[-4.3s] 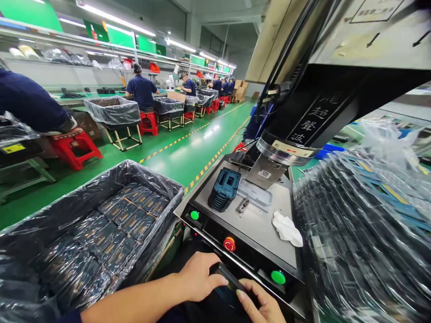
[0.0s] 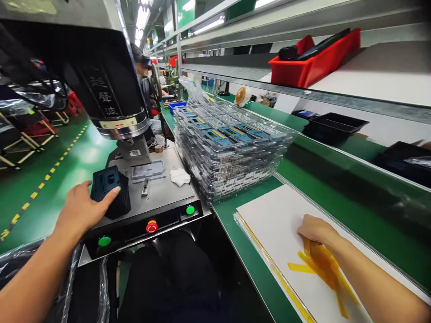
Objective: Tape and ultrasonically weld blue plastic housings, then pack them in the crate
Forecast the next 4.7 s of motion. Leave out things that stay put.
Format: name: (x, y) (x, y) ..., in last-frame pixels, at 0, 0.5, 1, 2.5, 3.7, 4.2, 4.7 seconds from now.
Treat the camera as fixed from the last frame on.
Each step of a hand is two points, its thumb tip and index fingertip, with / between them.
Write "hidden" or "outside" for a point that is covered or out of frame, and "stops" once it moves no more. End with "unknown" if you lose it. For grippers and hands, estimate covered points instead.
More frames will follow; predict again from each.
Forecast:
blue plastic housing: hidden (111, 180) (90, 173) (153, 258) (157, 256) (147, 257) (150, 192)
yellow tape strip: hidden hidden (263, 217) (148, 251) (151, 255) (141, 259) (146, 197)

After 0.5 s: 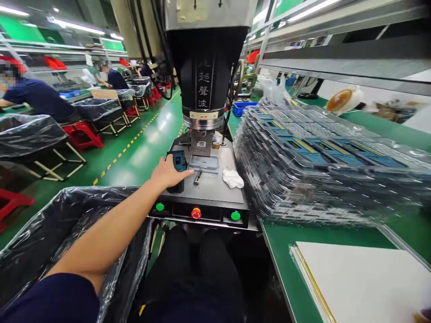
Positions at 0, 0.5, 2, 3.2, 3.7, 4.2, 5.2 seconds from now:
blue plastic housing: (177, 161) (166, 152) (196, 243) (202, 244) (194, 240) (206, 183) (204, 160)
yellow tape strip: hidden (355, 280) (195, 235) (196, 240) (188, 239) (201, 187) (200, 162)
left hand: (192, 170)/(173, 157) (171, 167)/(155, 149) (187, 232)/(197, 232) (195, 239)/(203, 235) (192, 237)/(195, 232) (162, 229)/(157, 220) (139, 245)/(129, 236)

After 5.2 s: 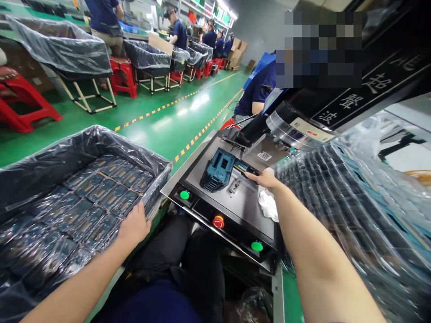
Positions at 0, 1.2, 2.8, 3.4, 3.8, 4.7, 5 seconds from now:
blue plastic housing: (246, 169) (254, 178) (254, 178) (249, 178) (245, 178) (211, 254) (207, 253)
yellow tape strip: (242, 169) (250, 173) hidden hidden hidden (217, 251) (216, 248)
left hand: (148, 217)/(141, 203) (191, 219)/(192, 201) (152, 212)/(145, 195) (151, 213)/(146, 195) (151, 213)/(147, 195) (215, 243)/(210, 241) (208, 237)/(201, 241)
right hand: (246, 174)/(250, 171) (256, 242)/(250, 248) unknown

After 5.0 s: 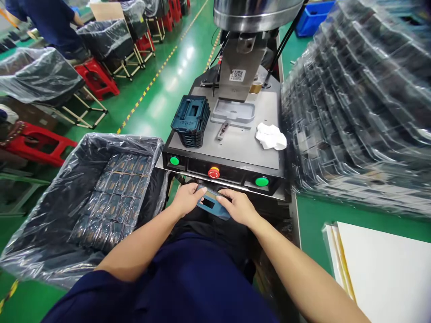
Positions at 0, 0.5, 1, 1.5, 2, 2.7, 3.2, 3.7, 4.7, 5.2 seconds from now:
blue plastic housing: (213, 203) (211, 200) (210, 203) (201, 198) outside outside outside outside hidden hidden
yellow tape strip: (215, 196) (210, 192) (210, 195) (199, 188) outside outside hidden hidden hidden hidden
left hand: (206, 189)/(203, 195) (215, 197)/(199, 175) (198, 184)/(200, 182) (192, 179)/(193, 182) (188, 181)/(188, 180) (183, 187)/(183, 184) (184, 189)/(183, 185) (180, 186)/(182, 185) (176, 136)/(166, 128) (207, 118)/(183, 101)
right hand: (218, 196)/(215, 196) (220, 194)/(213, 191) (218, 195)/(211, 195) (210, 224)/(210, 190) unknown

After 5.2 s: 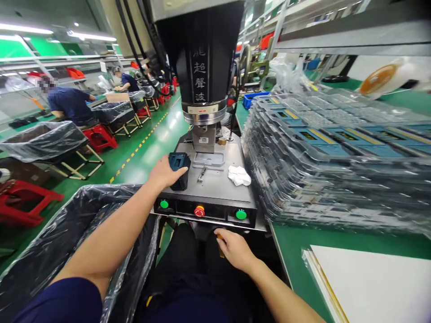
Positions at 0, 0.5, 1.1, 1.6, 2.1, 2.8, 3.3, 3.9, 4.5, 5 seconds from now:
blue plastic housing: (178, 162) (148, 178) (193, 253) (196, 246) (193, 243) (198, 250) (201, 248) (199, 241) (206, 182) (210, 157)
yellow tape strip: (221, 246) (218, 237) (202, 231) (203, 241) (197, 237) (199, 232) (195, 236) (192, 238) (201, 185) (207, 160)
left hand: (187, 168)/(170, 157) (169, 191)/(150, 178) (188, 235)/(191, 240) (188, 229)/(192, 233) (184, 228)/(190, 231) (187, 234)/(194, 236) (192, 235)/(198, 238) (193, 234)/(198, 232) (178, 230)/(184, 230) (159, 237)/(164, 237)
right hand: (220, 238)/(213, 234) (221, 228)/(220, 225) (214, 225)/(215, 224) (212, 231)/(213, 229) (208, 235)/(209, 234) (212, 235)/(211, 235) (205, 251)/(200, 248) (196, 262)/(196, 243) (215, 195)/(214, 177) (217, 164)/(216, 157)

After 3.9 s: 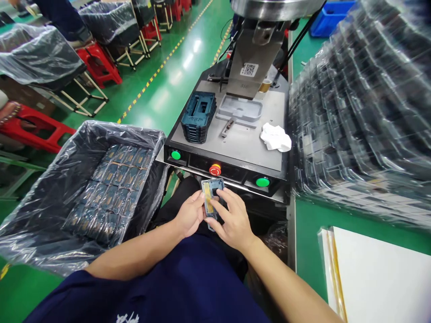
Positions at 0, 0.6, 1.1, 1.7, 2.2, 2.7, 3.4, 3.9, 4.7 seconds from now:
blue plastic housing: (214, 201) (235, 137) (243, 104) (236, 104) (244, 105) (244, 105) (244, 105) (244, 105) (239, 106)
yellow tape strip: (208, 198) (229, 140) (238, 108) (232, 108) (237, 107) (237, 107) hidden hidden (234, 109)
left hand: (208, 193)/(213, 191) (192, 187)/(196, 186) (170, 188)/(174, 188) (176, 188)/(178, 188) (181, 181)/(179, 176) (190, 175)/(185, 157) (162, 171)/(152, 162) (160, 174)/(152, 163) (160, 175)/(153, 163)
right hand: (208, 218)/(210, 202) (242, 156)/(246, 133) (250, 117)/(251, 107) (242, 111)/(244, 108) (247, 160)/(243, 158) (260, 182)/(255, 185) (258, 185)/(254, 185) (258, 148)/(255, 148) (242, 113)/(248, 110)

